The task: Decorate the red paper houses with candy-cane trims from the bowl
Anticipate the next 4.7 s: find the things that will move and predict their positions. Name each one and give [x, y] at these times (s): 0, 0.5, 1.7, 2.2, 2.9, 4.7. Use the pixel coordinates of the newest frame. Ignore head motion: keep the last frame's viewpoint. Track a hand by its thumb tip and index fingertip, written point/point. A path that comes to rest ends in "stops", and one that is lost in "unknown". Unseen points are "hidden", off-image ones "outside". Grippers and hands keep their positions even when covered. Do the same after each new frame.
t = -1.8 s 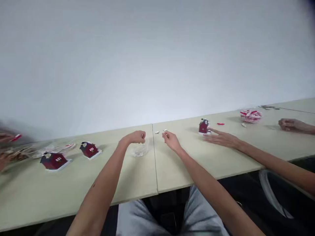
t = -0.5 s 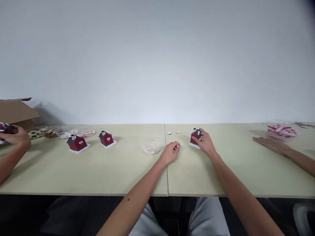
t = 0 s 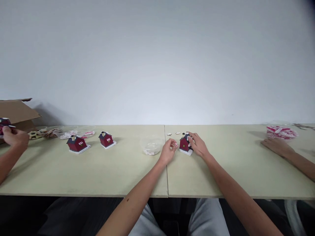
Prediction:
red paper house with dark roof: [186, 144] [183, 146] [182, 146] [182, 149] [179, 159] [83, 146]
left hand: [177, 145]/[177, 144] [179, 146]/[178, 146] [179, 145]/[177, 146] [188, 154]/[180, 135] [185, 163]/[181, 146] [192, 171]/[197, 155]
right hand: [189, 137]/[187, 133] [184, 138]/[184, 140] [184, 138]/[184, 140] [184, 137]/[175, 138] [192, 134]/[183, 129] [228, 158]/[204, 152]

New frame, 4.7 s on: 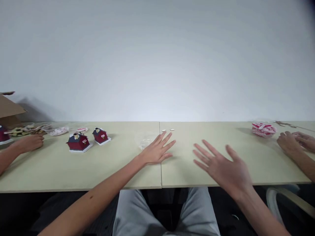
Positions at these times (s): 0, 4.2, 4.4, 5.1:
small candy-cane trim: hidden [145, 135] [137, 147] [126, 153]
left hand: [184, 165]/[189, 150] [147, 136]/[146, 136] [139, 148]/[137, 150] [127, 153]/[126, 154]

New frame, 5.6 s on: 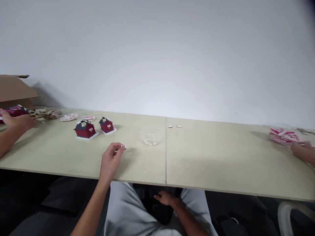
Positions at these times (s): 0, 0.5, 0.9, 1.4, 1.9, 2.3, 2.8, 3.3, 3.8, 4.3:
small white paper scrap: [170, 127] [170, 127] [170, 127] [174, 126] [177, 125] [177, 125] [174, 122] [174, 118] stops
small white and brown paper scrap: [179, 126] [179, 126] [178, 126] hidden hidden hidden hidden hidden [233, 130] [233, 130]
right hand: [155, 196]/[157, 200] [157, 219]/[162, 217] [176, 127]/[177, 129] [170, 126]/[171, 125] [181, 124]/[181, 124] [181, 127]/[182, 126] [178, 126]/[178, 122] [179, 121]/[179, 115] [187, 128]/[189, 126] [188, 125]/[187, 119]

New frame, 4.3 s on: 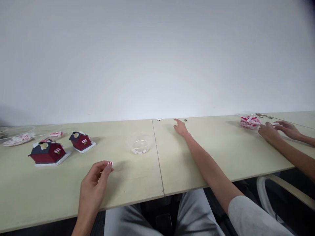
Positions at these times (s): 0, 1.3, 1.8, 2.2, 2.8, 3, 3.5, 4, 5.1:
red paper house with dark roof: [81, 142] [81, 142] [81, 142] [81, 142] [84, 144] [88, 146] [101, 161] [155, 171] [173, 142]
left hand: [112, 165]/[110, 165] [113, 162]/[111, 163] [114, 166]/[112, 166] [119, 131]/[112, 125] [89, 142]/[85, 142] [90, 146]/[92, 144] [100, 163]/[104, 155] [160, 170]/[160, 163] [170, 134]/[169, 128]
right hand: [176, 126]/[174, 120] [207, 129]/[211, 125] [204, 135]/[206, 133] [204, 136]/[205, 135] [204, 136]/[204, 134] [204, 136]/[204, 134] [204, 136]/[205, 135] [192, 134]/[190, 132] [195, 158]/[197, 161]

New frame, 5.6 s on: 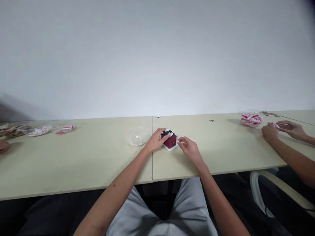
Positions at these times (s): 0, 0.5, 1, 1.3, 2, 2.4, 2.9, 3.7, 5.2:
right hand: [178, 142]/[177, 141] [182, 138]/[181, 138] [180, 139]/[180, 141] [182, 140]/[182, 143] [180, 141]/[184, 141] [180, 142]/[183, 140] [180, 142]/[183, 139] [178, 142]/[181, 142] [178, 140]/[180, 141]

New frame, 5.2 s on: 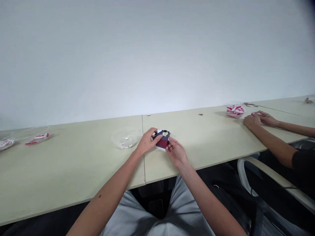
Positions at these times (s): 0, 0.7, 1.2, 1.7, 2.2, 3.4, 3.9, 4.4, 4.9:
red paper house with dark roof: [162, 140] [161, 138] [159, 137] [157, 135] [158, 136] stops
left hand: [161, 134]/[160, 133] [162, 135]/[160, 128] [160, 134]/[162, 127] [162, 137]/[161, 123] [162, 138]/[161, 123] [160, 139]/[162, 124] [162, 140]/[162, 124] [160, 140]/[162, 123] [158, 141]/[162, 124]

